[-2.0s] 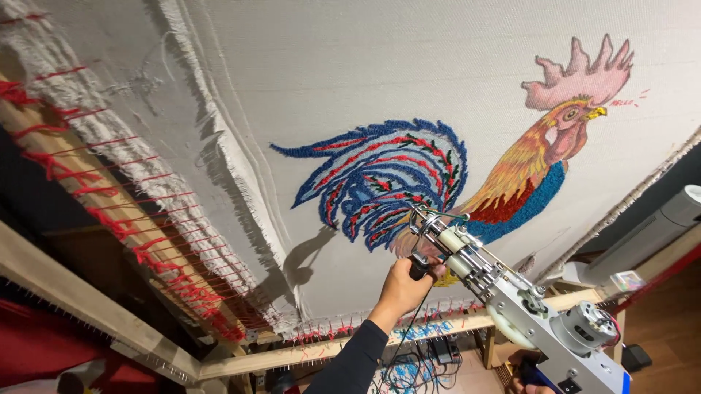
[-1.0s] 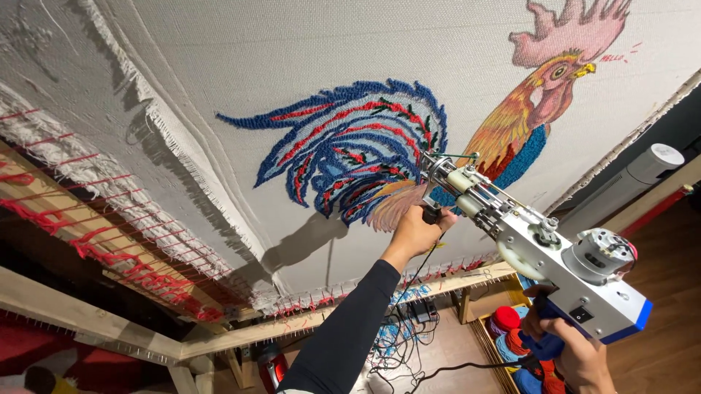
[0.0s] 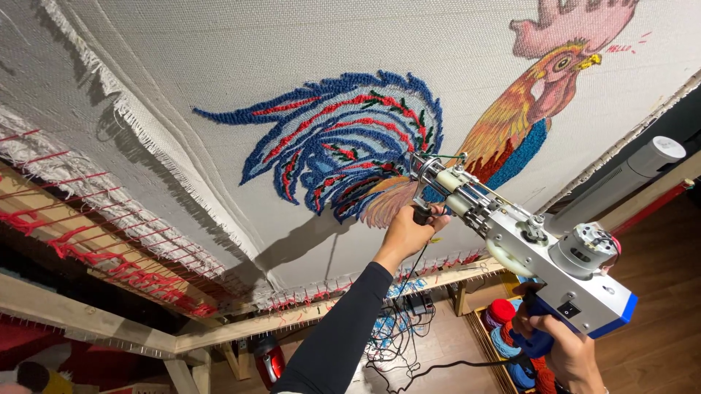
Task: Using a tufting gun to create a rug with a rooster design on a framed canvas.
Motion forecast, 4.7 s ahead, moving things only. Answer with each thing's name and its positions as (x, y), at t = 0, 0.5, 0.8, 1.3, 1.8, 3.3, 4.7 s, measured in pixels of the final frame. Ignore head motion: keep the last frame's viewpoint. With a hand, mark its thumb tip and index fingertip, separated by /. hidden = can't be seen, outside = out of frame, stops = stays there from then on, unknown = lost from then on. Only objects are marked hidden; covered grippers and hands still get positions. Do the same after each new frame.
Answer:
white and blue tufting gun: (528, 248) (528, 251) (531, 253) (527, 243) (496, 222) (475, 229) (524, 249)
left hand: (448, 219)/(438, 220) (448, 218)/(439, 221) (449, 221)/(439, 220) (447, 213)/(438, 213) (433, 185)/(424, 185) (432, 193)/(432, 189) (442, 220)/(432, 226)
right hand: (537, 322)/(522, 293) (539, 323)/(525, 295) (540, 326)/(524, 298) (537, 317)/(522, 292) (495, 293)/(497, 288) (518, 295)/(529, 257) (533, 319)/(530, 313)

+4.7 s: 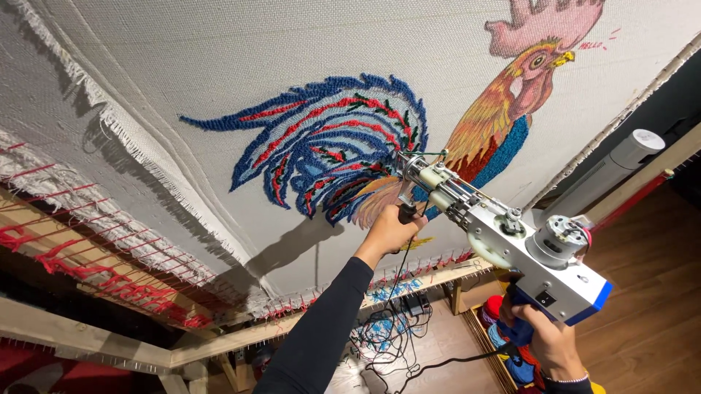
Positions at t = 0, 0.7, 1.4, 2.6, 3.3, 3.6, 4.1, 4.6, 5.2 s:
white and blue tufting gun: (506, 241) (466, 220) (478, 220) (542, 236) (515, 219) (512, 214) (506, 203) (485, 189) (484, 186)
left hand: (427, 218)/(419, 225) (417, 188)/(412, 192) (432, 193)/(430, 199) (405, 187)/(404, 191) (434, 204)/(426, 206) (436, 202)/(432, 199) (439, 190)/(434, 189) (432, 171)/(426, 173) (428, 166)/(425, 167)
right hand: (519, 308)/(516, 303) (471, 289)/(474, 282) (513, 294)/(517, 265) (554, 312)/(531, 275) (534, 292)/(515, 268) (535, 287)/(521, 272) (527, 274)/(520, 253) (514, 263)/(519, 241) (509, 259)/(514, 236)

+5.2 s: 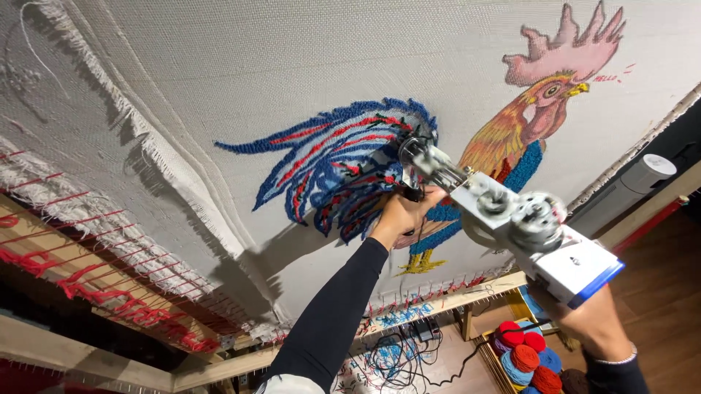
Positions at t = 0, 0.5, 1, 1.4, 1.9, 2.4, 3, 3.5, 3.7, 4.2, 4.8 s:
white and blue tufting gun: (501, 216) (513, 218) (569, 241) (566, 254) (535, 251) (526, 242) (529, 245) (511, 235) (510, 236) (491, 234) (483, 234)
left hand: (443, 195)/(439, 195) (443, 201)/(437, 195) (467, 218)/(469, 219) (396, 162)/(415, 165) (435, 239)/(439, 226) (452, 231)/(447, 218) (458, 233)/(451, 222) (442, 212)/(444, 217) (442, 220)/(442, 222) (439, 208)/(437, 208) (422, 198)/(430, 196)
right hand: (529, 290)/(533, 267) (529, 293)/(520, 268) (592, 330)/(569, 289) (588, 339)/(560, 292) (563, 329)/(549, 303) (549, 319)/(536, 293) (551, 324)/(539, 298) (529, 312)/(525, 284) (527, 314)/(523, 287) (511, 311)/(512, 288) (515, 314)/(515, 281)

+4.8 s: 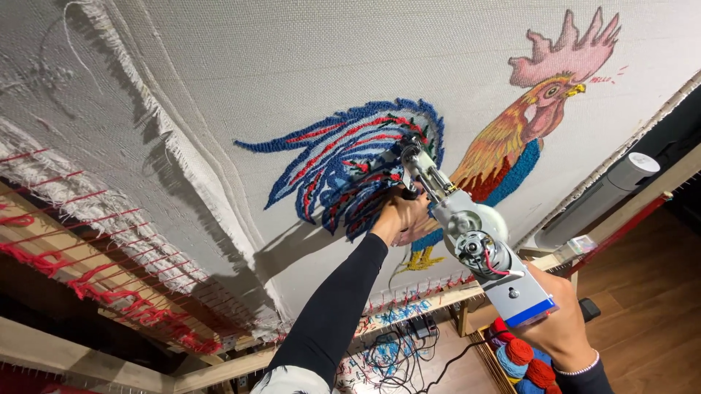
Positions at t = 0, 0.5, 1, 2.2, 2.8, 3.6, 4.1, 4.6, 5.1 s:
white and blue tufting gun: (469, 227) (465, 232) (467, 228) (513, 231) (516, 232) (467, 222) (468, 219) (495, 219) (549, 227)
left hand: (409, 194)/(417, 192) (412, 199)/(423, 189) (422, 194)/(417, 199) (433, 226)/(426, 228) (434, 219)/(435, 221) (415, 186)/(415, 197) (416, 196)/(421, 194) (429, 196)/(427, 206) (466, 202)/(461, 203)
right hand: (502, 300)/(501, 268) (502, 297)/(510, 247) (506, 293)/(510, 252) (540, 304)/(525, 274) (545, 304)/(525, 276) (492, 295)/(497, 271) (513, 288)/(515, 249) (540, 290)/(541, 257) (576, 303)/(560, 277)

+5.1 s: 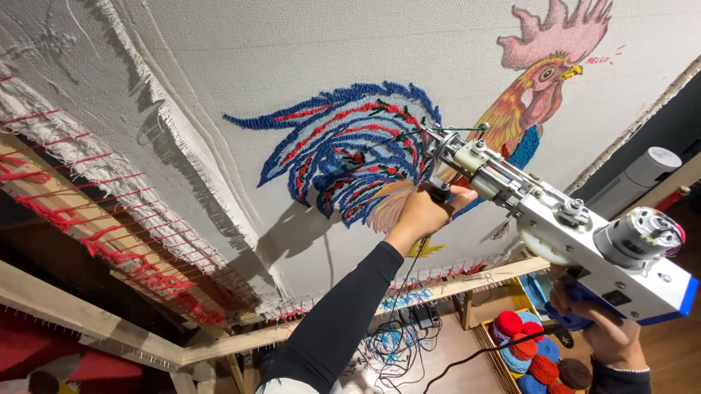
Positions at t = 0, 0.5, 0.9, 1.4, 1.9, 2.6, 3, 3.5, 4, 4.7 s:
white and blue tufting gun: (561, 228) (586, 233) (575, 235) (572, 242) (576, 243) (571, 240) (558, 235) (544, 234) (529, 218) (520, 199)
left hand: (474, 197)/(470, 197) (451, 180)/(446, 164) (402, 133)/(393, 135) (402, 143)/(396, 142) (406, 143)/(399, 141) (409, 146)/(407, 143) (454, 221)/(464, 205) (448, 222)/(445, 222) (444, 216)/(439, 220) (442, 195)/(447, 194)
right hand: (583, 308)/(569, 280) (603, 319)/(587, 297) (593, 321)/(577, 276) (587, 325)/(569, 289) (590, 330)/(568, 288) (584, 331)/(562, 291) (576, 322)/(548, 279) (572, 318)/(550, 275) (557, 301)/(536, 269) (545, 281)/(532, 252)

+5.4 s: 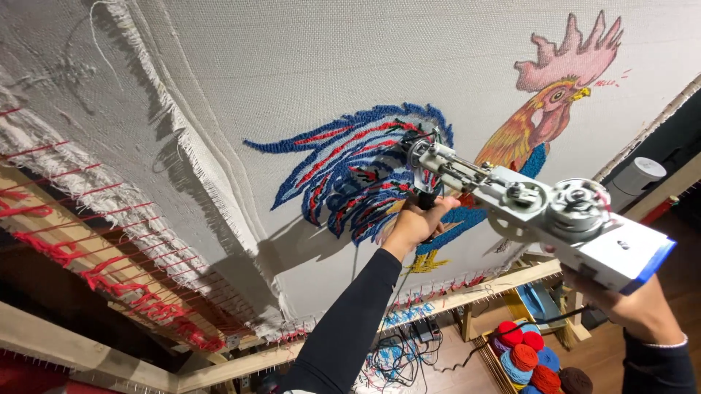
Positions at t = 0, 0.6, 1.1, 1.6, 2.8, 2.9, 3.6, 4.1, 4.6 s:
white and blue tufting gun: (526, 206) (541, 208) (544, 209) (543, 207) (494, 216) (495, 216) (542, 213) (575, 227) (554, 221)
left hand: (449, 198)/(454, 200) (454, 203)/(459, 203) (452, 210)/(436, 232) (458, 217)/(432, 235) (428, 190)/(416, 196) (426, 189)/(421, 197) (450, 203)/(446, 213) (478, 218)/(472, 221) (456, 216)/(458, 209)
right hand: (566, 281)/(568, 247) (572, 277)/(567, 251) (586, 293)/(568, 257) (582, 291)/(569, 251) (536, 291)/(537, 256) (534, 292)/(537, 262) (567, 298)/(558, 266) (618, 314)/(592, 271) (597, 308)/(574, 273)

